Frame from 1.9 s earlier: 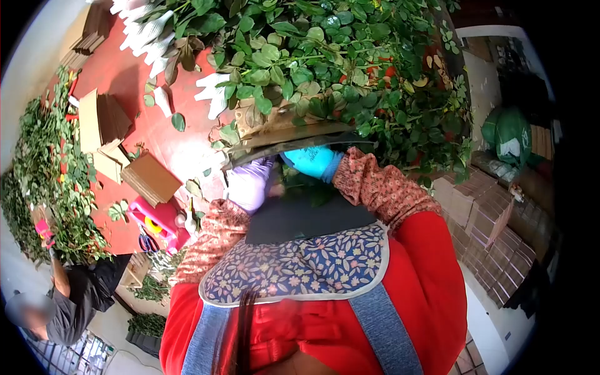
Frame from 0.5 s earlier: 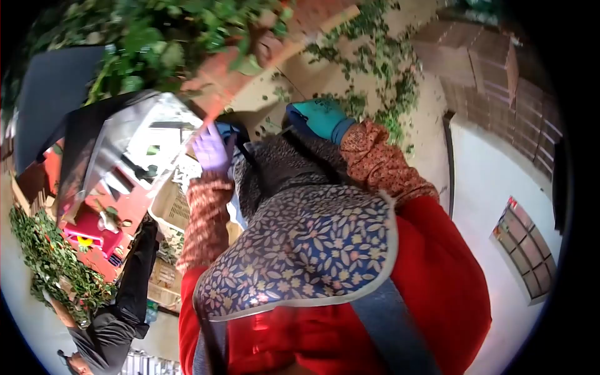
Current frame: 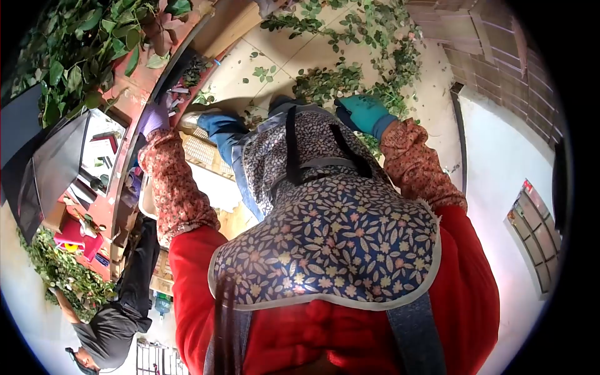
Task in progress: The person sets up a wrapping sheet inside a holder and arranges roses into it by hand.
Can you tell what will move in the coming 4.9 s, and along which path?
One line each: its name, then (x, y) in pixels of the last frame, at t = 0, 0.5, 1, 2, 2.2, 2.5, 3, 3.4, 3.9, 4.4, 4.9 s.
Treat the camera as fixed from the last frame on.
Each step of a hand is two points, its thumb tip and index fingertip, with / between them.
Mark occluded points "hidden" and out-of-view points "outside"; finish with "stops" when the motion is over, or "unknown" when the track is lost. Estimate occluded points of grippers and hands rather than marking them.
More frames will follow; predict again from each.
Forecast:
black corrugated wrapping sheet: hidden (279, 64) hidden hidden hidden hidden (5, 127) hidden (5, 110) hidden hidden
brown cardboard piece: hidden hidden hidden hidden hidden hidden hidden (32, 219) (6, 220) (20, 158) (19, 172)
left hand: (164, 95)/(156, 105) (318, 146)/(335, 131) unknown
right hand: (349, 111)/(338, 100) (343, 95)/(332, 84) unknown

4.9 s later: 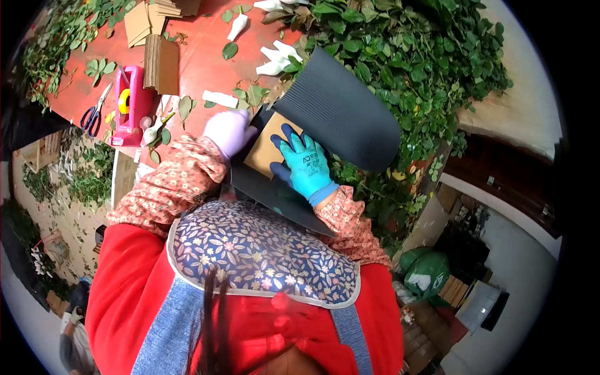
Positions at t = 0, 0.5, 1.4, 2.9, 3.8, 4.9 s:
brown cardboard piece: (272, 146) (272, 146) (274, 146) (287, 159) (282, 160) (274, 136)
pair of leafy roses: hidden hidden hidden (354, 93) (354, 95) (317, 176)
left hand: (252, 130)/(241, 124) (245, 151)/(246, 134) (261, 154)/(248, 137) (283, 168)/(291, 136) (273, 168)/(293, 138) (262, 145)/(269, 128)
right hand: (277, 164)/(277, 137) (283, 159)/(279, 138) (285, 164)/(285, 138) (373, 117)/(370, 107) (382, 118)/(380, 106) (360, 203)/(359, 194)

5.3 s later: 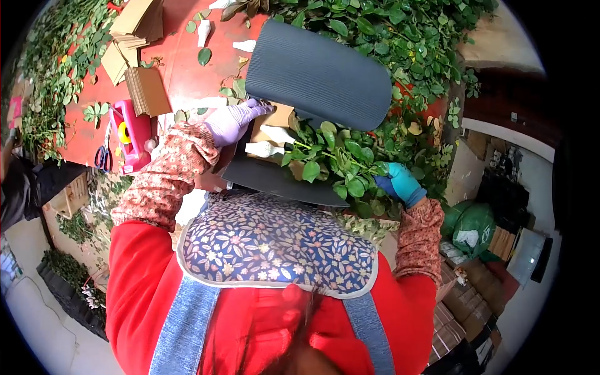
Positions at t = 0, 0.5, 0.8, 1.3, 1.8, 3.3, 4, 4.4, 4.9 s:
leafy pale pink rose: hidden hidden hidden hidden (344, 61) (335, 143) (338, 150) hidden hidden
left hand: (247, 123)/(270, 110) (255, 157)/(268, 144) (261, 159)/(283, 146) (273, 153)/(292, 138) (267, 156)/(291, 139) (270, 140)/(284, 125) (270, 145)/(284, 132) (275, 148)/(293, 130) (273, 151)/(286, 133)
right hand: (375, 178)/(371, 170) (368, 174)/(364, 160) (363, 172)/(361, 164) (365, 178)/(364, 171) (368, 83)/(368, 76) (380, 159)/(372, 149) (409, 137)/(406, 126) (369, 28)/(372, 25) (360, 22)/(355, 11)

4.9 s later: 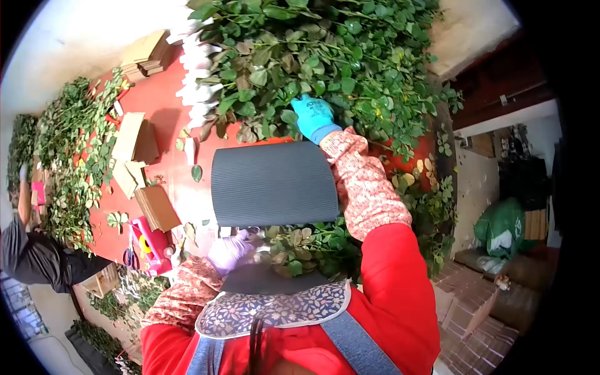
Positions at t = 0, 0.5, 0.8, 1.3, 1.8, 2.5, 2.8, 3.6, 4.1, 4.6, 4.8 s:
pair of leafy roses: (300, 255) (309, 254) (304, 255) (304, 261) (311, 260) (301, 258) (297, 255) (297, 256) (291, 263) (288, 255) (286, 258)
leafy pale pink rose: hidden (279, 119) (283, 160) (288, 174) (490, 134) (331, 244) hidden hidden hidden hidden hidden
leafy pale pink rose: hidden hidden hidden hidden hidden hidden (274, 121) (273, 136) (252, 165) (295, 227) (296, 228)
left hand: (252, 259)/(260, 242) (248, 258)/(259, 243) (244, 255)/(259, 242) (258, 249)/(261, 237) (248, 259)/(257, 252) (243, 258)/(253, 248) (242, 258)/(252, 243) (249, 250)/(255, 240) (243, 254)/(251, 239) (239, 256)/(253, 242) (239, 259)/(252, 246)
right hand: (302, 113)/(295, 102) (305, 114)/(304, 114) (312, 132)/(312, 129) (311, 171)/(309, 165) (503, 150)/(508, 138) (431, 221)/(432, 211) (293, 115)/(298, 110) (305, 134)/(305, 130) (338, 211)/(333, 197) (353, 230)/(348, 221) (357, 228)/(352, 221)

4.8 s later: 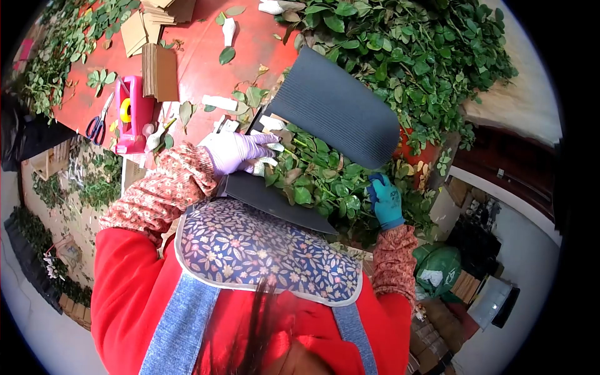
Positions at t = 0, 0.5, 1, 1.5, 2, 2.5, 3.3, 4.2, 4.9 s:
pair of leafy roses: (305, 184) (312, 178) (323, 191) (321, 194) (311, 189) (301, 185) hidden hidden hidden
leafy pale pink rose: hidden hidden (399, 34) (394, 15) (347, 210) (326, 164) (305, 150) (291, 135) (297, 146)
left hand: (246, 165)/(273, 154) (272, 142)/(279, 134) (272, 156)/(283, 146) (273, 149)/(281, 144) (273, 169)/(285, 158) (272, 144)/(276, 128) (280, 144)/(281, 130) (263, 129)/(254, 124) (247, 114)/(250, 114)
right hand: (372, 188)/(371, 179) (372, 183)/(370, 177) (450, 75)/(450, 69) (408, 32)/(409, 21) (340, 219)/(336, 214) (348, 170)/(344, 159) (303, 148)/(304, 134) (293, 146)/(295, 135) (293, 151)/(300, 148)

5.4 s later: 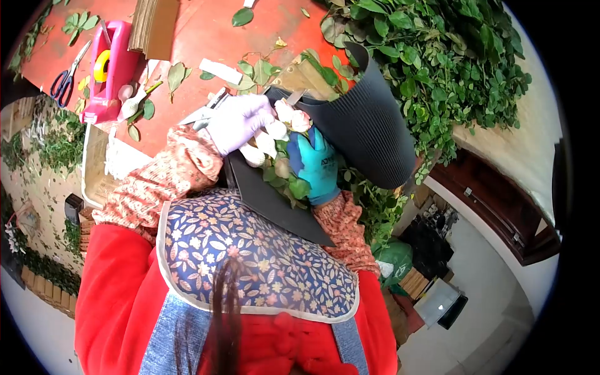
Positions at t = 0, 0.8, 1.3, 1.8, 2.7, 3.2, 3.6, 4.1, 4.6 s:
pair of leafy roses: (286, 178) (281, 177) (275, 172) (278, 164) (274, 158) (267, 161) (269, 162) (270, 163) (274, 160)
white mesh bud sleeves: (268, 137) (222, 147) (226, 159) (113, 194) hidden hidden hidden hidden hidden
left hand: (270, 116)/(267, 110) (234, 131)/(220, 123) (243, 145)/(234, 146) (112, 183)/(106, 184) (234, 149)/(252, 153) (243, 155)/(249, 141) (251, 147)/(254, 132) (240, 153)/(256, 155) (259, 149)/(271, 146)
right hand: (292, 146)/(296, 138) (285, 169)/(289, 159) (276, 170)/(278, 152) (284, 168)/(282, 157) (273, 155)/(281, 149) (271, 161)/(280, 154) (273, 169)/(277, 167) (275, 167)/(281, 165) (279, 156)/(286, 155)

